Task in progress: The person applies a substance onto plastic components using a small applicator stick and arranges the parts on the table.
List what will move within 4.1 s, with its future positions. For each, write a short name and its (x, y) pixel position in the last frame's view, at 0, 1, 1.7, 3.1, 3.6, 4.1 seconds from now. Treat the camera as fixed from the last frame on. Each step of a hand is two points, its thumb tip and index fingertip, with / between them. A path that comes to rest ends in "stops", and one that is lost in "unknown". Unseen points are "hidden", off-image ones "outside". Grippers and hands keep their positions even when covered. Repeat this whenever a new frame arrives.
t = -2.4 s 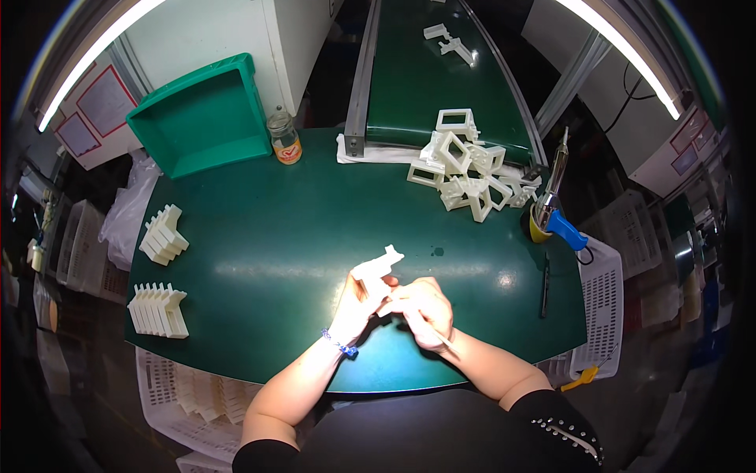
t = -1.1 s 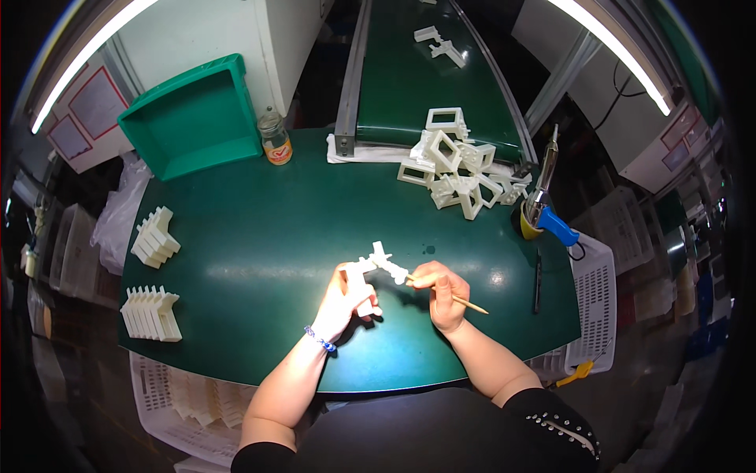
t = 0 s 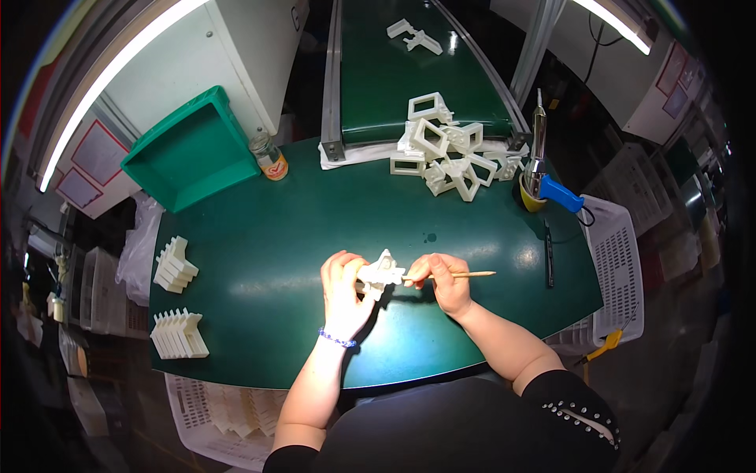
wooden applicator stick with white wrapped tip: (435, 276) (425, 264) (416, 265) (423, 250) (420, 298) (437, 277)
white plastic bracket: (377, 276) (211, 235) (172, 263) stops
white plastic bracket: (463, 179) (463, 179) (463, 179) (388, 264) (374, 260) (379, 261)
left hand: (374, 283)/(362, 263) (214, 245)/(202, 232) (165, 266)/(165, 264) (385, 277)/(376, 253) (382, 277)/(363, 256) (381, 275)/(365, 257)
right hand: (438, 251)/(419, 274) (426, 243)/(418, 263) (408, 249)/(403, 265) (414, 250)/(406, 241) (402, 283)/(396, 288) (414, 269)/(406, 275)

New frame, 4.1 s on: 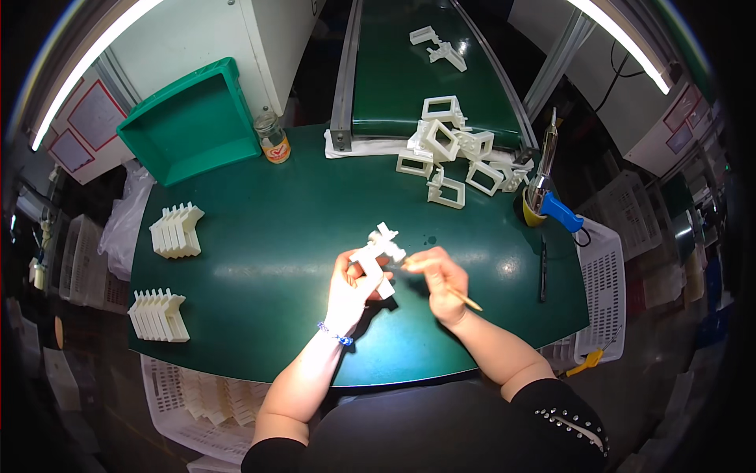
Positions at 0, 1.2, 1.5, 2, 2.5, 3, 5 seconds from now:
wooden applicator stick with white wrapped tip: (439, 281) (453, 247) (447, 253) (446, 243) (440, 245) (438, 248) (432, 248)
white plastic bracket: (376, 258) (370, 260) (377, 267) (382, 274) (402, 291) (405, 297) (357, 360)
left hand: (380, 273)/(364, 253) (373, 271)/(364, 252) (380, 275)/(374, 260) (382, 280)/(382, 264) (405, 300)/(405, 280) (406, 306)/(408, 281) (361, 375)/(356, 352)
right hand: (417, 271)/(407, 276) (463, 240)/(444, 252) (457, 238)/(437, 252) (459, 227)/(439, 239) (451, 227)/(433, 240) (445, 230)/(430, 244) (441, 229)/(426, 243)

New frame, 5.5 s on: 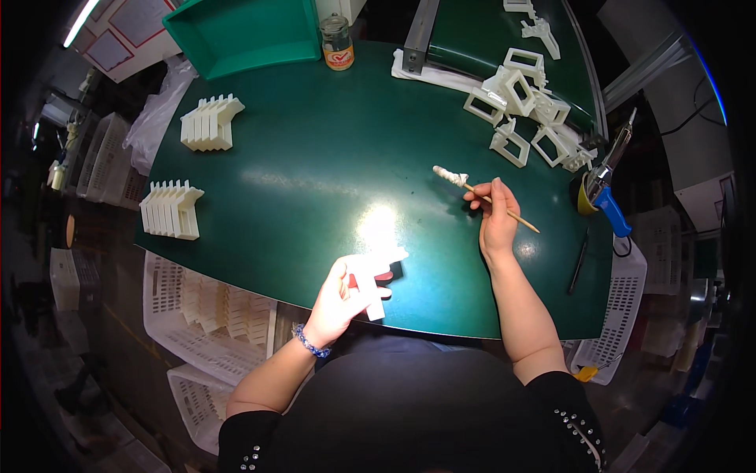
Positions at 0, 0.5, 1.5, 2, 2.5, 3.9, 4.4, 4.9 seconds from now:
wooden applicator stick with white wrapped tip: (486, 199) (486, 195) (420, 247) (421, 252) hidden (442, 230) (453, 215) (468, 208)
white plastic bracket: (371, 274) (371, 268) (377, 244) (382, 242) (382, 242) (406, 232) (404, 225) (403, 235)
left hand: (374, 290)/(372, 262) (373, 282)/(371, 256) (380, 261)/(378, 245) (383, 253)/(374, 232) (380, 252)/(370, 233) (411, 246)/(402, 230) (398, 244)/(383, 220) (409, 254)/(409, 240)
right hand: (497, 181)/(479, 192) (498, 179)/(480, 189) (408, 265)/(405, 268) (406, 272)/(403, 269) unknown

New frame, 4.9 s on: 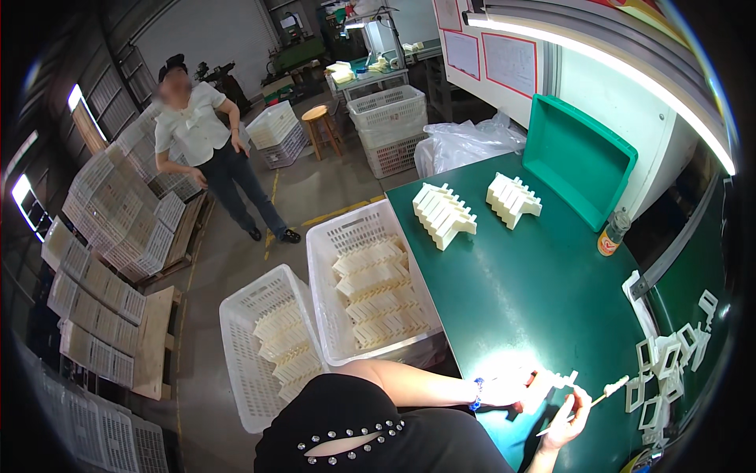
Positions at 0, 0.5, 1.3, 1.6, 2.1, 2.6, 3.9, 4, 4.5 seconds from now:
white plastic bracket: (543, 385) (554, 385) (561, 395) (563, 374) (565, 381) (559, 379) (555, 376) stops
left hand: (535, 398)/(542, 392) (546, 390)/(550, 385) (556, 395)/(551, 391) (558, 384)/(563, 374) (560, 390)/(564, 374) (555, 386)/(560, 371) (548, 387)/(555, 363) stops

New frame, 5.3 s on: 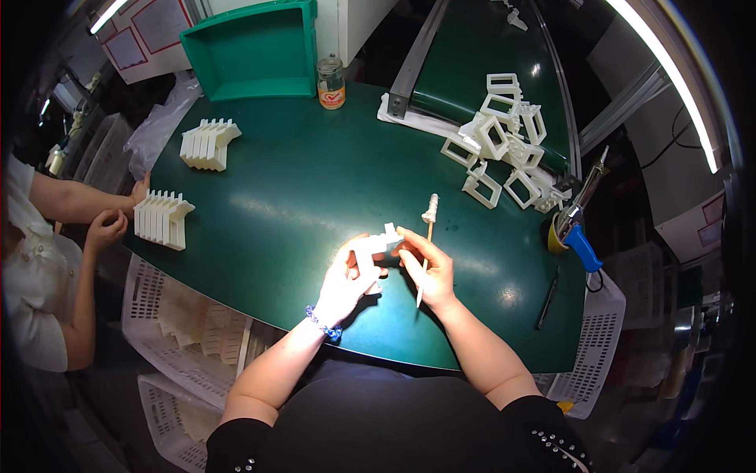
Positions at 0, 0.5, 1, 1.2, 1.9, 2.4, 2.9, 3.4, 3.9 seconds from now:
wooden applicator stick with white wrapped tip: (428, 249) (427, 249) (452, 228) (456, 230) (456, 237) (431, 255) (447, 259) (454, 240) (439, 251)
white plastic bracket: (372, 251) (373, 250) (373, 249) (373, 249) (376, 251) (379, 252) (388, 252) (374, 249) (371, 249)
left hand: (375, 269)/(366, 237) (375, 269)/(366, 237) (376, 265)/(366, 236) (376, 267)/(367, 237) (378, 268)/(370, 238) (381, 273)/(369, 240) (381, 280)/(385, 265) (376, 267)/(374, 237) (376, 264)/(368, 236)

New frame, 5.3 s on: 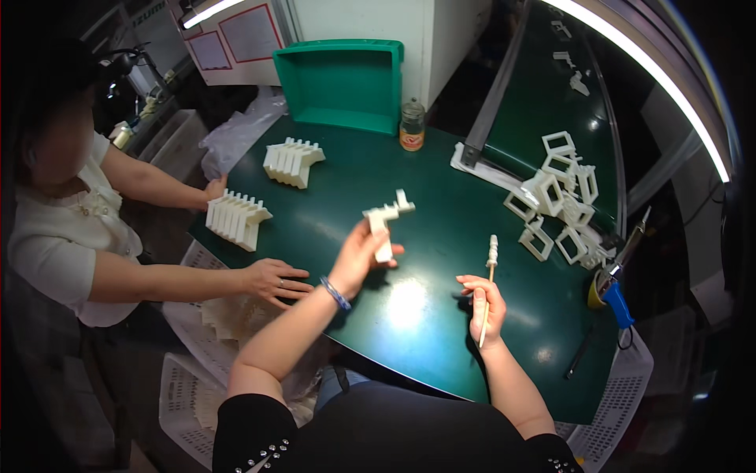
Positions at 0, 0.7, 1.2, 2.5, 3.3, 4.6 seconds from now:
wooden applicator stick with white wrapped tip: (489, 289) (480, 285) (482, 286) (476, 278) (476, 276) hidden
white plastic bracket: (384, 222) (264, 159) (268, 154) (285, 164) stops
left hand: (381, 227)/(384, 219) (259, 153)/(255, 165) (262, 156)/(255, 159) (457, 247)/(459, 250) (463, 252)/(458, 256) unknown
right hand: (477, 288)/(467, 286) (470, 288)/(462, 291) (475, 285)/(465, 289) (456, 288)/(466, 268) (462, 287)/(464, 266) unknown

